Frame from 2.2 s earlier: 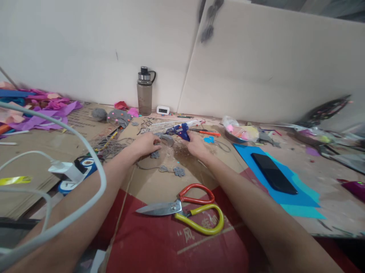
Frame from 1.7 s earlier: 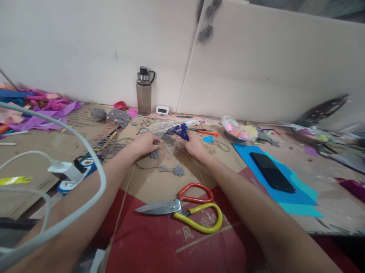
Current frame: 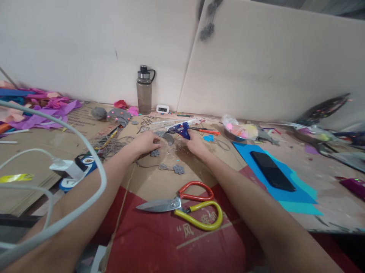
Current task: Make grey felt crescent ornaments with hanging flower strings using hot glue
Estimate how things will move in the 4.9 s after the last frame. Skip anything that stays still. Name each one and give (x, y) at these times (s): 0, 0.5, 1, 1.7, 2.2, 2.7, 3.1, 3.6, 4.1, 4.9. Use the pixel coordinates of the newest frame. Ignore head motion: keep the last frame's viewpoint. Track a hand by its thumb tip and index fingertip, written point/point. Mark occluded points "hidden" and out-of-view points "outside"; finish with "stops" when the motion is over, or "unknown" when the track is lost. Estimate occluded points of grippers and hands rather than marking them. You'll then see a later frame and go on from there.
blue hot glue gun: (181, 130) (192, 124) (182, 130) (181, 128) (197, 130) (200, 135) (205, 139) stops
grey felt flower string: (172, 168) (172, 168) (172, 168) (172, 168) (172, 168) (172, 168) (168, 166) (180, 157) (179, 153) (176, 153)
left hand: (160, 146)/(159, 143) (160, 146)/(159, 144) (160, 146)/(159, 143) (160, 146)/(159, 145) (159, 140)/(159, 137) (158, 127)/(157, 127) (167, 134)/(164, 135) (177, 158)/(176, 158) (170, 150)/(171, 150) (173, 140)/(172, 139)
right hand: (182, 138)/(182, 131) (189, 132)/(190, 125) (182, 139)/(181, 132) (182, 137)/(181, 132) (194, 135)/(195, 134) (201, 137)/(201, 136) (173, 167)/(173, 169) (180, 153)/(182, 154) (181, 152)/(184, 152) (182, 164)/(180, 152)

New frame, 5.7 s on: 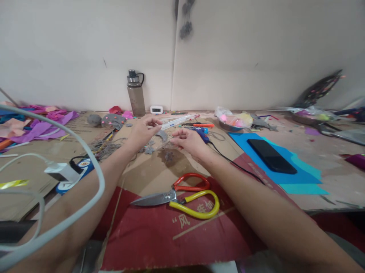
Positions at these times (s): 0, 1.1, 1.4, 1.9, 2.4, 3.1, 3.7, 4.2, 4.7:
grey felt crescent: (161, 134) (161, 134) (161, 134) (161, 134) (161, 134) (161, 134) (150, 134) (156, 134) (157, 135)
grey felt flower string: (166, 148) (150, 132) (148, 131) (145, 141) (148, 144) (145, 146) (146, 147) stops
left hand: (162, 128)/(162, 127) (149, 126)/(145, 128) (147, 127)/(144, 131) (144, 138)/(140, 140) unknown
right hand: (169, 141)/(174, 137) (156, 113)/(160, 112) (153, 119)/(157, 116) (152, 124)/(153, 120) (151, 128)/(152, 125) (151, 130)/(150, 126) (149, 131)/(150, 126) unknown

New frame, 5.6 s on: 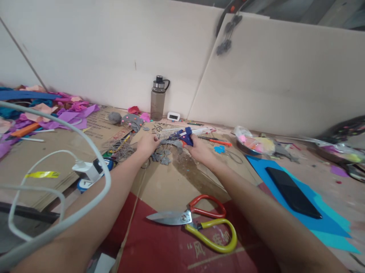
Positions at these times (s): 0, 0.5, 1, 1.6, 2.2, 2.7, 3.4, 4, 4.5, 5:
blue hot glue gun: (184, 136) (188, 136) (188, 136) (187, 135) (188, 135) (184, 136) (187, 136) (192, 133) (183, 139) (184, 137)

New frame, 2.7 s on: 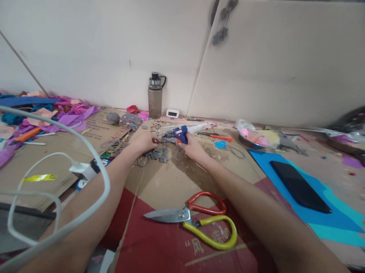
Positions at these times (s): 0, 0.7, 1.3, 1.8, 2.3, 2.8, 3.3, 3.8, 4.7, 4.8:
blue hot glue gun: (180, 133) (183, 133) (188, 129) (180, 136) (181, 134) (185, 133) (190, 131) (181, 135) stops
right hand: (178, 142)/(179, 136) (182, 142)/(183, 135) (185, 139)/(186, 132) (179, 145)/(179, 137) (182, 143)/(182, 136) (184, 141)/(185, 133) (188, 139)/(190, 133) (180, 144)/(180, 135) stops

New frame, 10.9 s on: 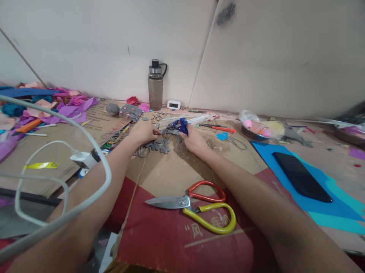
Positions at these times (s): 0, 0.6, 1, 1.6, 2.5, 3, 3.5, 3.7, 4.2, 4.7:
blue hot glue gun: (180, 125) (180, 127) (180, 126) (176, 132) (179, 133) (180, 132) (178, 134) (175, 135) (178, 135) (178, 133)
right hand: (181, 132)/(181, 128) (180, 134)/(179, 128) (181, 133)/(182, 129) (178, 138)/(178, 133) stops

